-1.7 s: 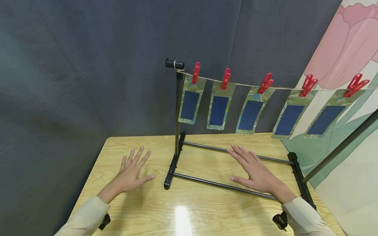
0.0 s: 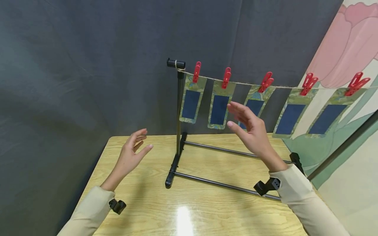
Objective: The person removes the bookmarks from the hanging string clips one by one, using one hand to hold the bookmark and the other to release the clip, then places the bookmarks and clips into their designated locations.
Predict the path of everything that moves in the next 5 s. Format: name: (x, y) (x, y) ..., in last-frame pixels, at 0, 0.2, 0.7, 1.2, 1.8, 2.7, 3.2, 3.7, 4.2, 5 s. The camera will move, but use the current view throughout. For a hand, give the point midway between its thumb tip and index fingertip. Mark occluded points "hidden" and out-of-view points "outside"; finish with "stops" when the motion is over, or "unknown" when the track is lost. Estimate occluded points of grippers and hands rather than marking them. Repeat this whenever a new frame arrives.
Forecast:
left hand: (152, 138) (153, 136) (156, 133) (161, 131) (163, 127) (166, 126) (168, 124) (170, 123) (174, 122) (179, 119)
right hand: (233, 113) (234, 109) (230, 98) (225, 89) (216, 80) (207, 70) (203, 67) (202, 65) stops

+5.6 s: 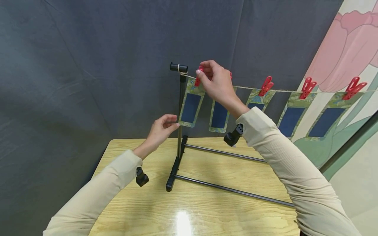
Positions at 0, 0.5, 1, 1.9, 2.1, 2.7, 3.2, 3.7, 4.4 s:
blue bookmark with green patterned border: (191, 105) (190, 107) (189, 107) (189, 108) (189, 108) (187, 110) (186, 110) (180, 110) (167, 111)
red plastic clothespin: (198, 77) (199, 78) (198, 79) (198, 78) (198, 78) (199, 77) (200, 72) (201, 74) (205, 86)
left hand: (182, 121) (183, 121) (183, 122) (183, 123) (182, 123) (182, 125) (179, 126) (174, 127) (164, 129)
right hand: (203, 69) (203, 69) (203, 70) (202, 71) (203, 70) (203, 69) (204, 64) (207, 68) (214, 80)

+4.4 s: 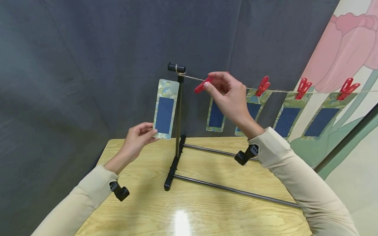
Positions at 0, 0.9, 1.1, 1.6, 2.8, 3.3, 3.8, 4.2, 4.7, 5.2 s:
blue bookmark with green patterned border: (165, 111) (154, 115) (153, 117) (149, 121) (144, 130) (142, 135) (141, 139) (141, 144) (140, 148) (139, 152)
red plastic clothespin: (203, 86) (205, 102) (205, 106) (203, 114) (203, 130) (202, 139) (200, 146) (200, 151) (199, 156) (197, 161)
left hand: (161, 129) (152, 133) (151, 135) (148, 139) (143, 147) (141, 151) (139, 155) (139, 159) (139, 163) (137, 167)
right hand: (211, 80) (216, 106) (217, 109) (215, 116) (214, 134) (214, 143) (212, 149) (211, 155) (211, 159) (208, 163)

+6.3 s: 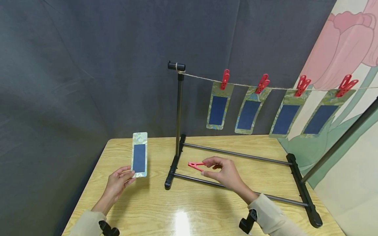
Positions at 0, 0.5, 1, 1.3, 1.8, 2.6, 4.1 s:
blue bookmark with green patterned border: (139, 155) (141, 158) (141, 160) (141, 162) (142, 164) (142, 167) (140, 174)
red plastic clothespin: (196, 166) (197, 168) (197, 170) (197, 171) (197, 174) (197, 179) (198, 188)
left hand: (138, 170) (138, 172) (138, 173) (139, 175) (140, 177) (139, 181) (137, 187)
right hand: (206, 168) (207, 170) (207, 172) (207, 174) (207, 176) (206, 182) (207, 190)

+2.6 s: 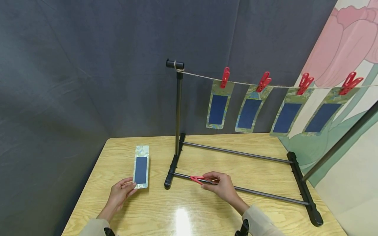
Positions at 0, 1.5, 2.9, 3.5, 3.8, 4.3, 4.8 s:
blue bookmark with green patterned border: (141, 167) (139, 174) (138, 176) (140, 175) (139, 176) stops
red plastic clothespin: (197, 179) (198, 187) (196, 190) stops
left hand: (138, 181) (136, 187) (137, 190) stops
right hand: (206, 182) (207, 189) (205, 193) (205, 194) (205, 194) (206, 195) (207, 191)

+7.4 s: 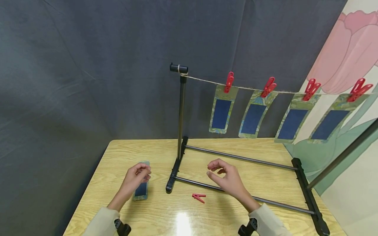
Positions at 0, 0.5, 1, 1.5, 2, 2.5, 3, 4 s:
left hand: (154, 169) (158, 166) (161, 165) (163, 162) (164, 159) (166, 158) (170, 155) (172, 148)
right hand: (212, 170) (212, 164) (213, 160) (214, 158) (217, 154) (219, 151) (221, 147) (226, 133)

